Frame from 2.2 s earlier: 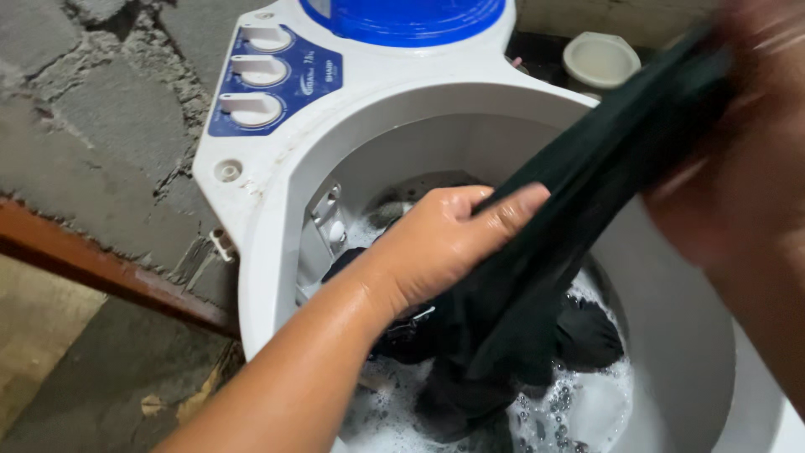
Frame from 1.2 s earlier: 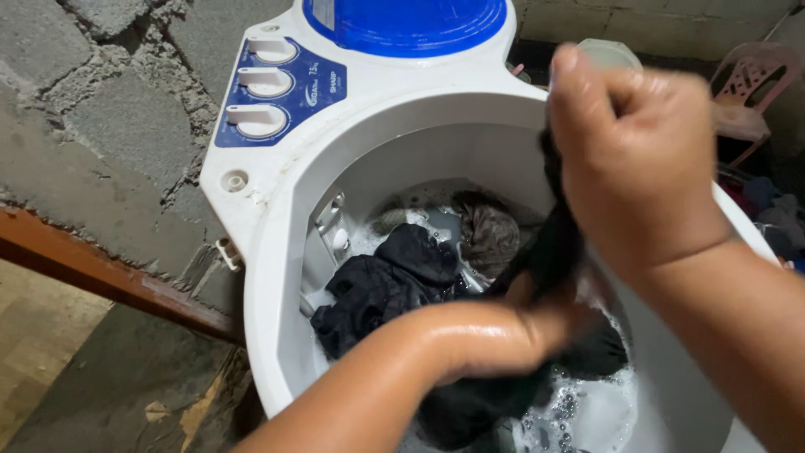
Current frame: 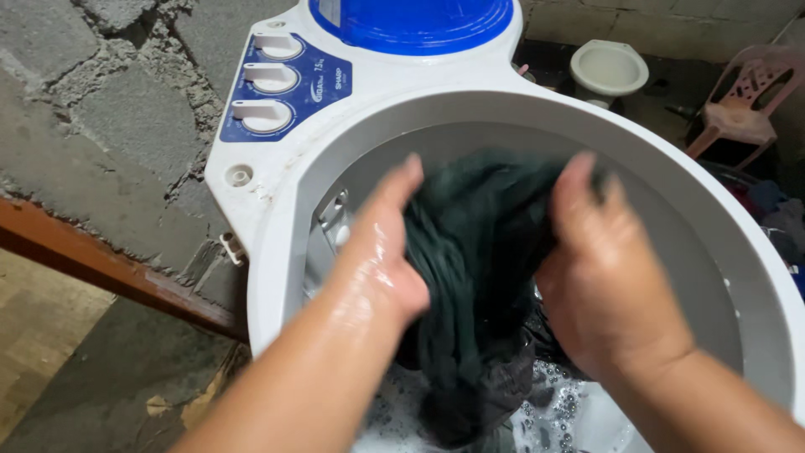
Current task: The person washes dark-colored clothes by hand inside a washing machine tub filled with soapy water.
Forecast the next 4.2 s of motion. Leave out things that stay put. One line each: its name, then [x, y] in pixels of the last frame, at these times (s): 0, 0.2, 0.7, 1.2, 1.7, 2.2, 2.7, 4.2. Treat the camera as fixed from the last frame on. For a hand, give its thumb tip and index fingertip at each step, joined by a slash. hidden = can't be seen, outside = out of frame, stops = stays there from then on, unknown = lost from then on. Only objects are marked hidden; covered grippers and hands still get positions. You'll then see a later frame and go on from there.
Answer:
dark green garment: [478, 252] [476, 382] [490, 395] [517, 269] [494, 296] [462, 292] [510, 262] [517, 244]
left hand: [415, 159]/[464, 169] [482, 226]/[524, 242] [521, 208]/[536, 245] [563, 150]/[588, 173] [481, 218]/[531, 258] [515, 228]/[547, 280] [549, 184]/[553, 210] [396, 118]/[512, 158]
right hand: [553, 172]/[523, 195] [441, 223]/[416, 259] [427, 274]/[465, 305] [526, 280]/[524, 283] [450, 315]/[432, 294] [448, 315]/[454, 322] [554, 225]/[520, 232] [601, 241]/[584, 253]

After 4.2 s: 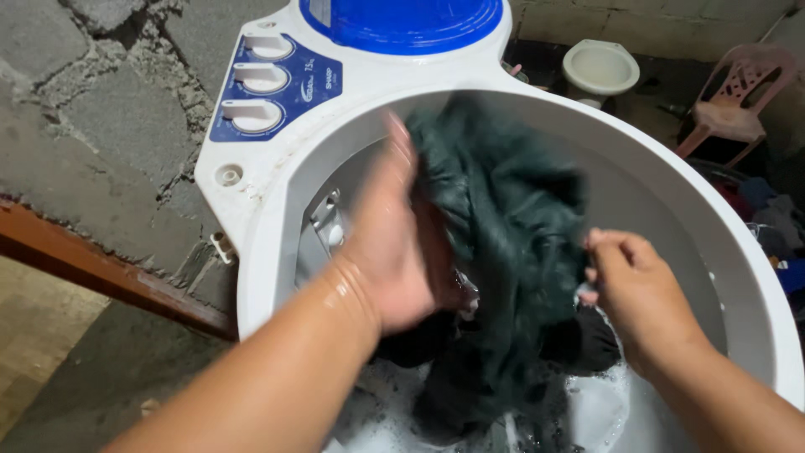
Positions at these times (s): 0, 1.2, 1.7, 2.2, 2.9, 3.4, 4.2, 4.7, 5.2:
dark green garment: [509, 239] [475, 254] [509, 343] [546, 228] [491, 391] [542, 239] [447, 323] [503, 262] [511, 244]
left hand: [384, 112]/[503, 152] [509, 240]/[537, 262] [494, 319]/[480, 303] [463, 126]/[512, 161] [507, 209]/[540, 231] [508, 132]/[514, 198] [473, 209]/[499, 208] [597, 290]/[551, 303] [414, 136]/[458, 129]
right hand: [594, 236]/[578, 248] [456, 282]/[461, 306] [536, 233]/[496, 237] [710, 68]/[682, 103] [470, 237]/[467, 253] [605, 120]/[582, 118] [424, 283]/[438, 292] [485, 186]/[490, 185] [621, 178]/[562, 175]

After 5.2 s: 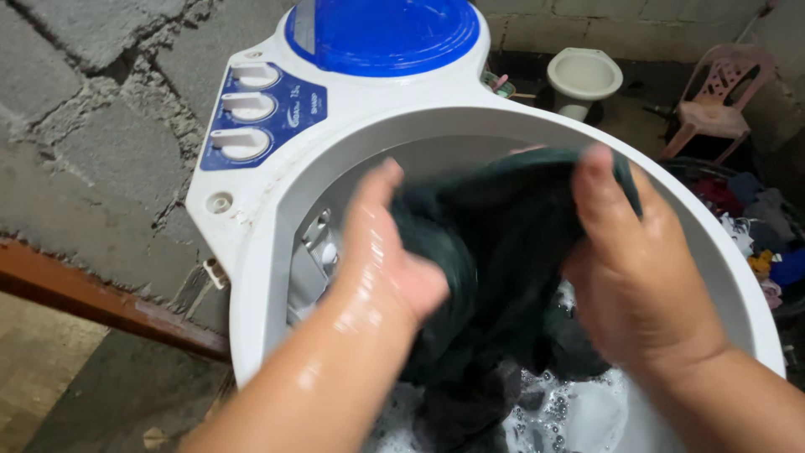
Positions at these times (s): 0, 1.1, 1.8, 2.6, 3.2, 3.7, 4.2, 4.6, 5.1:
dark green garment: [497, 252] [497, 292] [513, 240] [550, 294] [522, 208] [550, 321] [515, 249] [569, 235] [578, 256]
left hand: [400, 152]/[442, 143] [475, 181]/[516, 200] [488, 216]/[540, 235] [545, 246]/[556, 295] [424, 165]/[484, 175] [488, 179]/[530, 198] [456, 142]/[509, 187] [461, 155]/[514, 196] [493, 175]/[521, 213]
right hand: [598, 185]/[543, 184] [555, 241]/[549, 244] [520, 291]/[479, 250] [531, 228]/[530, 227] [600, 139]/[543, 149] [480, 186]/[493, 223] [529, 138]/[546, 151] [444, 251]/[487, 297] [462, 269]/[486, 306]

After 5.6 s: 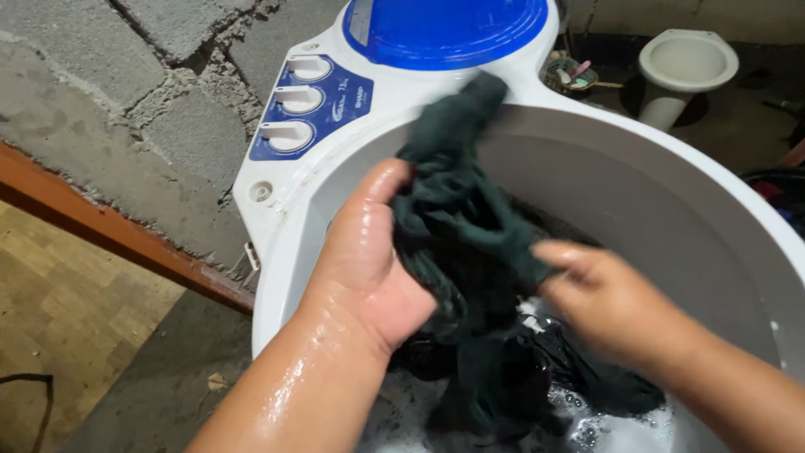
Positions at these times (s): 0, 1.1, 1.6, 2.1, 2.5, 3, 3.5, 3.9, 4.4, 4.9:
dark green garment: [465, 233] [522, 289] [494, 265] [429, 305] [514, 385] [494, 224] [417, 340] [429, 322] [517, 284] [498, 259]
left hand: [414, 140]/[469, 150] [466, 186]/[537, 227] [403, 125]/[522, 188] [454, 230]/[474, 250] [550, 228]/[551, 256] [445, 111]/[512, 146] [488, 216]/[503, 243] [506, 226]/[534, 257] [418, 107]/[517, 217] [394, 190]/[450, 187]
right hand: [518, 292]/[498, 271] [581, 192]/[571, 203] [573, 238]/[508, 222] [463, 249]/[432, 275] [488, 219]/[494, 262] [521, 276]/[513, 255] [389, 355]/[419, 327] [437, 318]/[460, 302] [565, 254]/[560, 207] [579, 171]/[495, 193]

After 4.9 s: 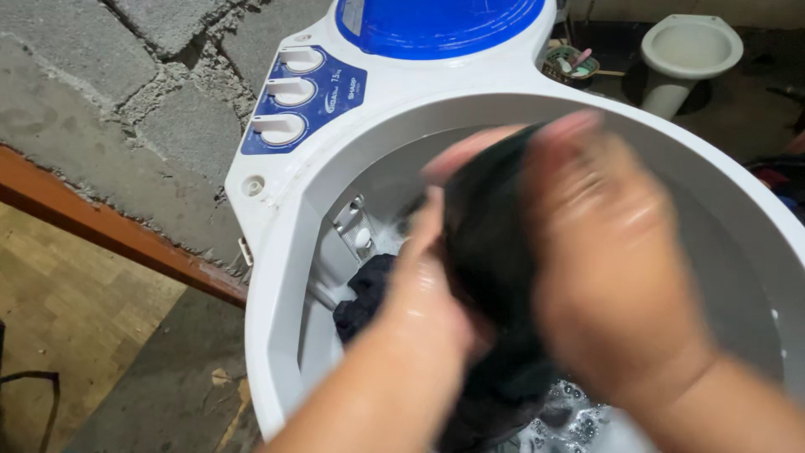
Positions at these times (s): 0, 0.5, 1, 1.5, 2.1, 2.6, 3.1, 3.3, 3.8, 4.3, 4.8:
dark green garment: [497, 252] [483, 309] [499, 289] [466, 290] [510, 394] [523, 268] [510, 288] [496, 280] [519, 368] [423, 205] [538, 219]
left hand: [391, 183]/[449, 179] [484, 220]/[529, 241] [514, 139]/[492, 202] [479, 194]/[526, 208] [524, 209]/[556, 230] [489, 180]/[498, 194] [449, 215]/[505, 219] [490, 237]/[538, 255] [466, 220]/[504, 286] [319, 113]/[411, 107] [494, 223]/[539, 242]
right hand: [578, 160]/[493, 185] [416, 290]/[453, 320] [505, 220]/[493, 237] [447, 217]/[449, 250] [450, 230]/[467, 260] [522, 192]/[491, 196] [422, 277]/[391, 299] [431, 252]/[436, 270] [478, 230]/[475, 236] [514, 256]/[496, 244] [420, 279]/[437, 281]

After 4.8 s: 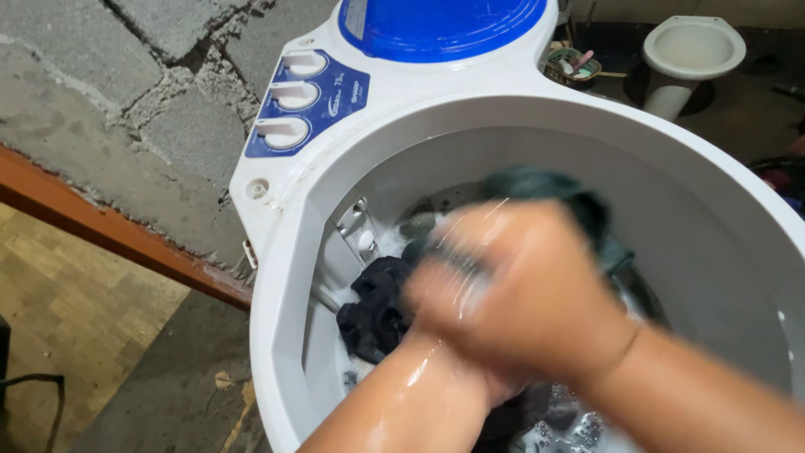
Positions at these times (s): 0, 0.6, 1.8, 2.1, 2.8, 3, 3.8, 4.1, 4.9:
dark green garment: [541, 220] [557, 281] [558, 342] [470, 334] [506, 211] [432, 277] [517, 273] [502, 230] [542, 255]
left hand: [497, 224]/[542, 242] [508, 169]/[572, 206] [483, 210]/[560, 243] [512, 213]/[580, 264] [381, 89]/[462, 109] [426, 245]/[449, 232] [457, 189]/[517, 193] [500, 219]/[501, 215] [565, 174]/[550, 196]
right hand: [422, 279]/[440, 282] [585, 183]/[578, 192] [492, 186]/[516, 237] [412, 330]/[461, 348] [612, 151]/[548, 134] [444, 285]/[410, 256] [564, 234]/[584, 207] [501, 276]/[488, 252] [506, 280]/[479, 245]

